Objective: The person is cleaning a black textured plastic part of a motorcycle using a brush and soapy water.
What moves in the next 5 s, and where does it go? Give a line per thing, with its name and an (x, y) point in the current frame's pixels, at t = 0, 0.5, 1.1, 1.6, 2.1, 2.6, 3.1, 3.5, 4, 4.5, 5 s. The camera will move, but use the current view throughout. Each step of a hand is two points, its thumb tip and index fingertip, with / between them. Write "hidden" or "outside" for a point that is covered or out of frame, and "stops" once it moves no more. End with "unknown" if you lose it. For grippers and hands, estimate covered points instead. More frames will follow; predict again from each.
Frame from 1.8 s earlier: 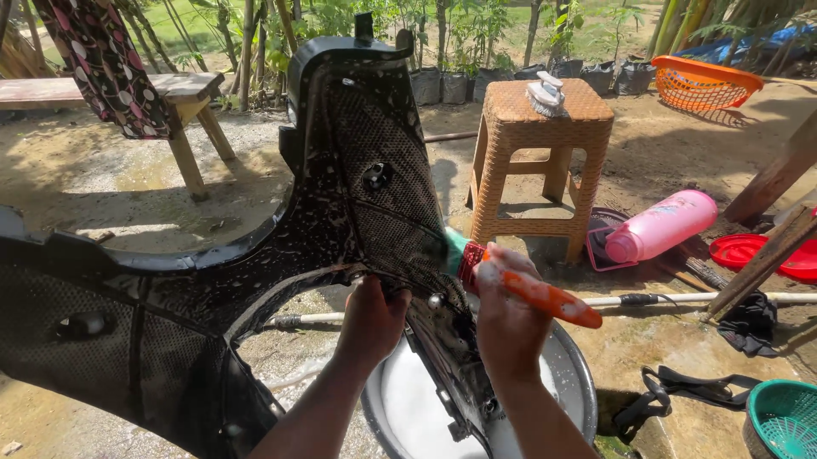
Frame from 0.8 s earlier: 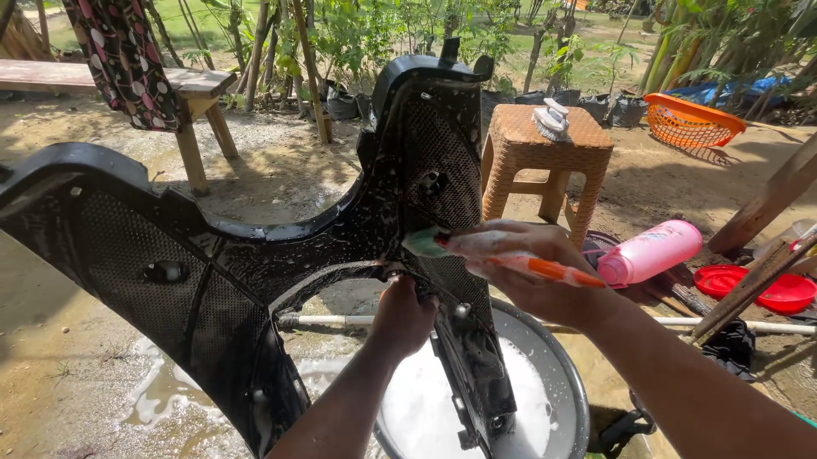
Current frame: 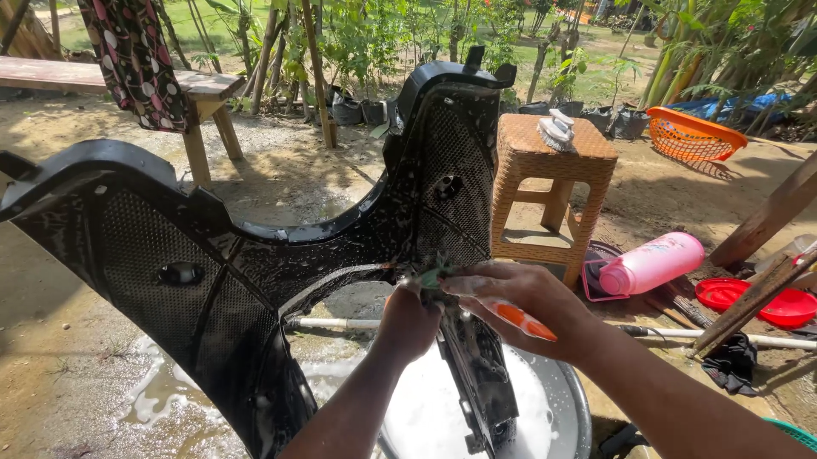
black plastic motorcycle panel: (313, 259) (315, 263) (319, 260) (313, 267) (308, 259) (312, 248) (331, 239) (321, 248) (339, 249) (381, 223) (374, 231)
orange-handled paintbrush with green bristles: (485, 303) (483, 316) (502, 319) (509, 308) (510, 331) (510, 295) (532, 230) (522, 245) (510, 220) (505, 218) (535, 371)
left hand: (434, 304)/(432, 296) (440, 305)/(438, 300) (435, 269)/(438, 305) (435, 269)/(429, 316) (444, 298)/(436, 309) (402, 254)/(423, 263) (434, 251)/(439, 282) (428, 254)/(428, 295) (437, 257)/(437, 292) (392, 159)/(380, 159) (399, 159)/(383, 188)
right hand: (480, 314)/(447, 295) (477, 324)/(457, 306) (477, 333)/(466, 318) (486, 325)/(472, 309) (504, 341)/(489, 328) (503, 289)/(475, 266) (508, 241)/(491, 217) (509, 251)/(491, 232) (485, 215)/(475, 220) (488, 204)/(470, 214) (525, 368)/(535, 378)

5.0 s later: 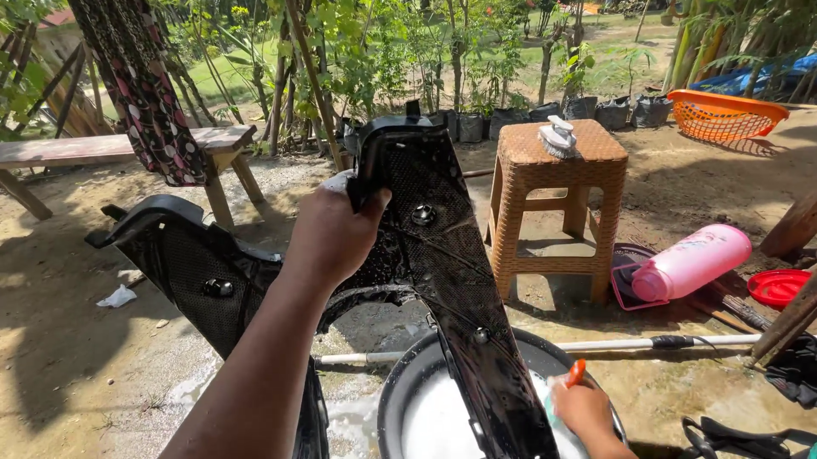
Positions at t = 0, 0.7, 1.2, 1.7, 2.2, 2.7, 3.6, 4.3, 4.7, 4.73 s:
black plastic motorcycle panel: (370, 270) (396, 263) (392, 260) (392, 264) (418, 248) (417, 254) (420, 257) (404, 254) stops
orange-handled paintbrush with green bristles: (567, 386) (556, 160) (503, 131) (504, 164) (521, 184) (540, 186) (495, 192) (514, 175) (510, 207) (510, 204)
left hand: (386, 197)/(375, 226) (406, 177)/(393, 216) (389, 153)/(400, 192) (383, 161)/(400, 226) (386, 157)/(407, 214) (388, 159)/(403, 226) (394, 154)/(413, 213) (390, 152)/(403, 186) (393, 152)/(405, 200) (394, 153)/(403, 210)
right hand: (556, 383)/(568, 393) (521, 180)/(501, 152) (469, 155)/(450, 130) (460, 176)/(451, 153) (484, 178)/(478, 164) (514, 163)/(508, 156) (477, 181)/(475, 166) (497, 184)/(489, 168) (497, 205)/(489, 189) (495, 205)/(488, 190)

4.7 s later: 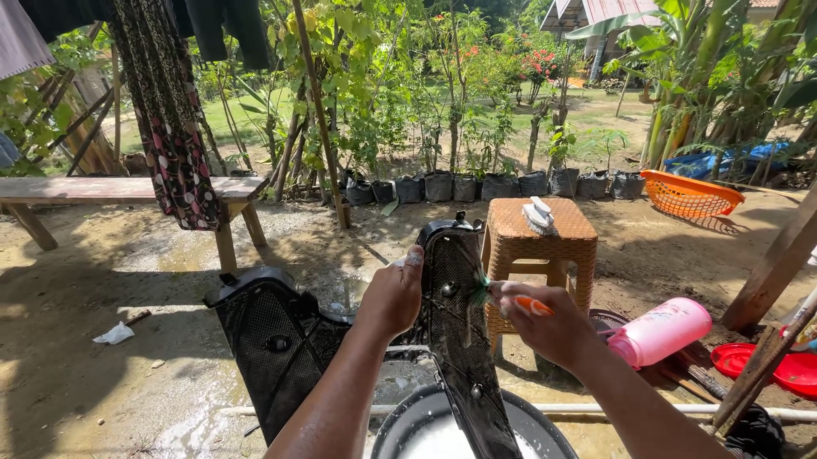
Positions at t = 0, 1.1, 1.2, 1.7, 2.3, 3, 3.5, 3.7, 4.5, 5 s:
black plastic motorcycle panel: (421, 335) (416, 333) (414, 336) (409, 341) (401, 343) (393, 350) (394, 333) (391, 337) (402, 333) (395, 341)
orange-handled paintbrush with green bristles: (511, 298) (482, 286) (503, 263) (463, 317) (478, 369) outside (535, 288) (467, 287) (465, 290) (516, 281)
left hand: (415, 249)/(417, 292) (422, 245)/(421, 299) (424, 245)/(420, 299) (422, 247)/(420, 302) (416, 251)/(415, 279) (397, 253)/(395, 276) (401, 241)/(401, 258) (402, 243)/(410, 279) (407, 245)/(428, 291) (407, 251)/(428, 280)
right hand: (498, 299)/(492, 285) (472, 294)/(461, 279) (470, 275)/(459, 254) (458, 310)/(455, 312) (485, 366)/(466, 362) outside (526, 290)/(516, 269) (459, 289)/(451, 269) (446, 298)/(437, 287) (471, 290)/(466, 274)

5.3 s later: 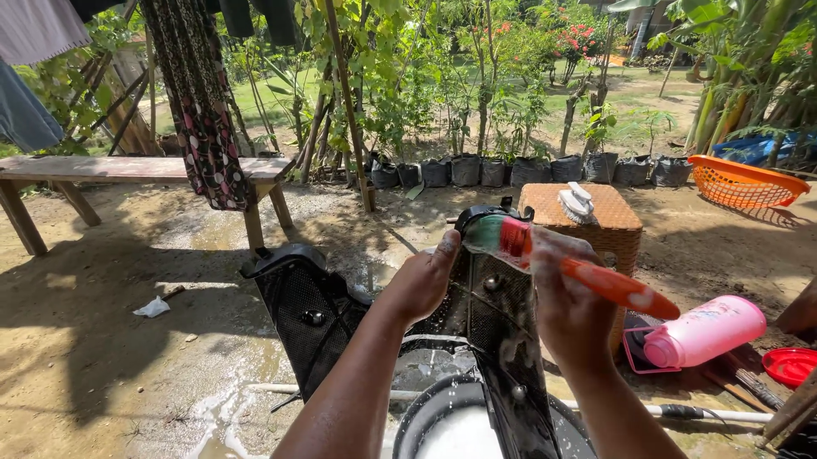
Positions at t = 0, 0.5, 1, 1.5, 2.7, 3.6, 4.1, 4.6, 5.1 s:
black plastic motorcycle panel: (434, 325) (421, 336) (424, 330) (426, 328) (433, 337) (434, 327) (436, 331) (431, 334) (428, 333)
orange-handled paintbrush with green bristles: (568, 265) (489, 337) (483, 348) (488, 331) (518, 335) (546, 267) (518, 280) (513, 287) (524, 288)
right hand: (511, 272)/(505, 256) (483, 329)/(477, 318) (471, 340)/(456, 320) (487, 334)/(476, 316) (501, 337)/(486, 313) (524, 263)/(521, 255) (495, 279)/(498, 268) (496, 273)/(495, 261) (507, 272)/(502, 269)

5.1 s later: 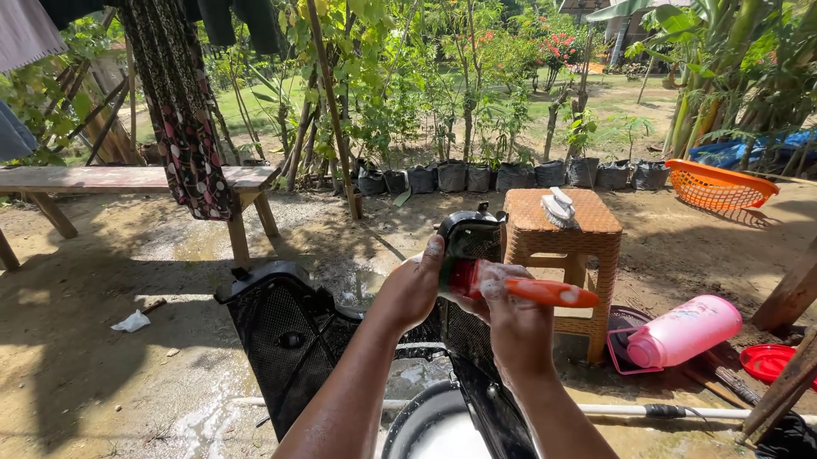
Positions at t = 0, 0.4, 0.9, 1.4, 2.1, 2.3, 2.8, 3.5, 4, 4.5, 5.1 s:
orange-handled paintbrush with green bristles: (517, 287) (550, 277) (512, 291) (521, 303) (472, 371) (518, 281) (489, 309) (503, 337) (534, 316) (530, 317) (512, 300)
left hand: (435, 239)/(454, 268) (431, 237)/(449, 272) (431, 236)/(440, 273) (441, 241)/(450, 267) (431, 245)/(435, 264) (433, 243)/(446, 280) (430, 243)/(448, 281) (428, 243)/(440, 280) (429, 239)/(430, 292) (430, 241)/(435, 273) (427, 241)/(434, 269)
right hand: (500, 272)/(494, 269) (514, 264)/(512, 252) (483, 290)/(482, 285) (494, 298)/(493, 283) (460, 362)/(455, 348) (485, 282)/(480, 271) (465, 318)/(455, 302) (502, 342)/(484, 320) (530, 317)/(516, 299) (518, 306)/(503, 288) (474, 293)/(471, 276)

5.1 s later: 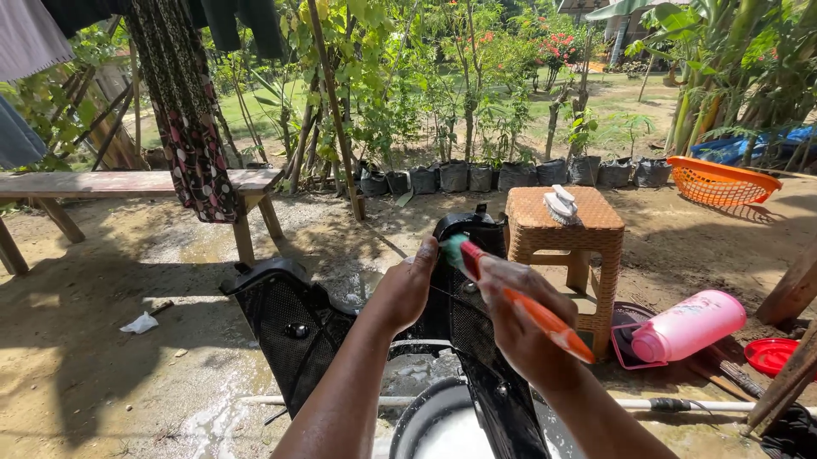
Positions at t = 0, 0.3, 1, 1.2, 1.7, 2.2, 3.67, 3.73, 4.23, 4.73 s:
black plastic motorcycle panel: (424, 331) (423, 329) (395, 340) (406, 341) (418, 230) (478, 173) (434, 299) (432, 299) (422, 299) (422, 286)
orange-handled paintbrush with green bristles: (513, 297) (510, 296) (454, 385) (476, 377) (533, 357) (584, 315) (496, 393) (496, 393) outside (558, 436)
left hand: (428, 239)/(435, 269) (421, 239)/(436, 258) (449, 284)/(437, 282) (445, 289)/(421, 307) (446, 155)/(423, 163) (496, 108)/(499, 92) (398, 268)/(385, 265) (380, 262)/(379, 256) (312, 253)/(316, 286) (318, 243)/(317, 278)
right hand: (475, 290)/(472, 273) (471, 297)/(468, 283) (431, 387)/(425, 368) (458, 371)/(454, 356) (518, 355)/(513, 349) (582, 308)/(568, 306) (488, 390)/(488, 379) (489, 389)/(489, 380) outside (554, 399)/(541, 405)

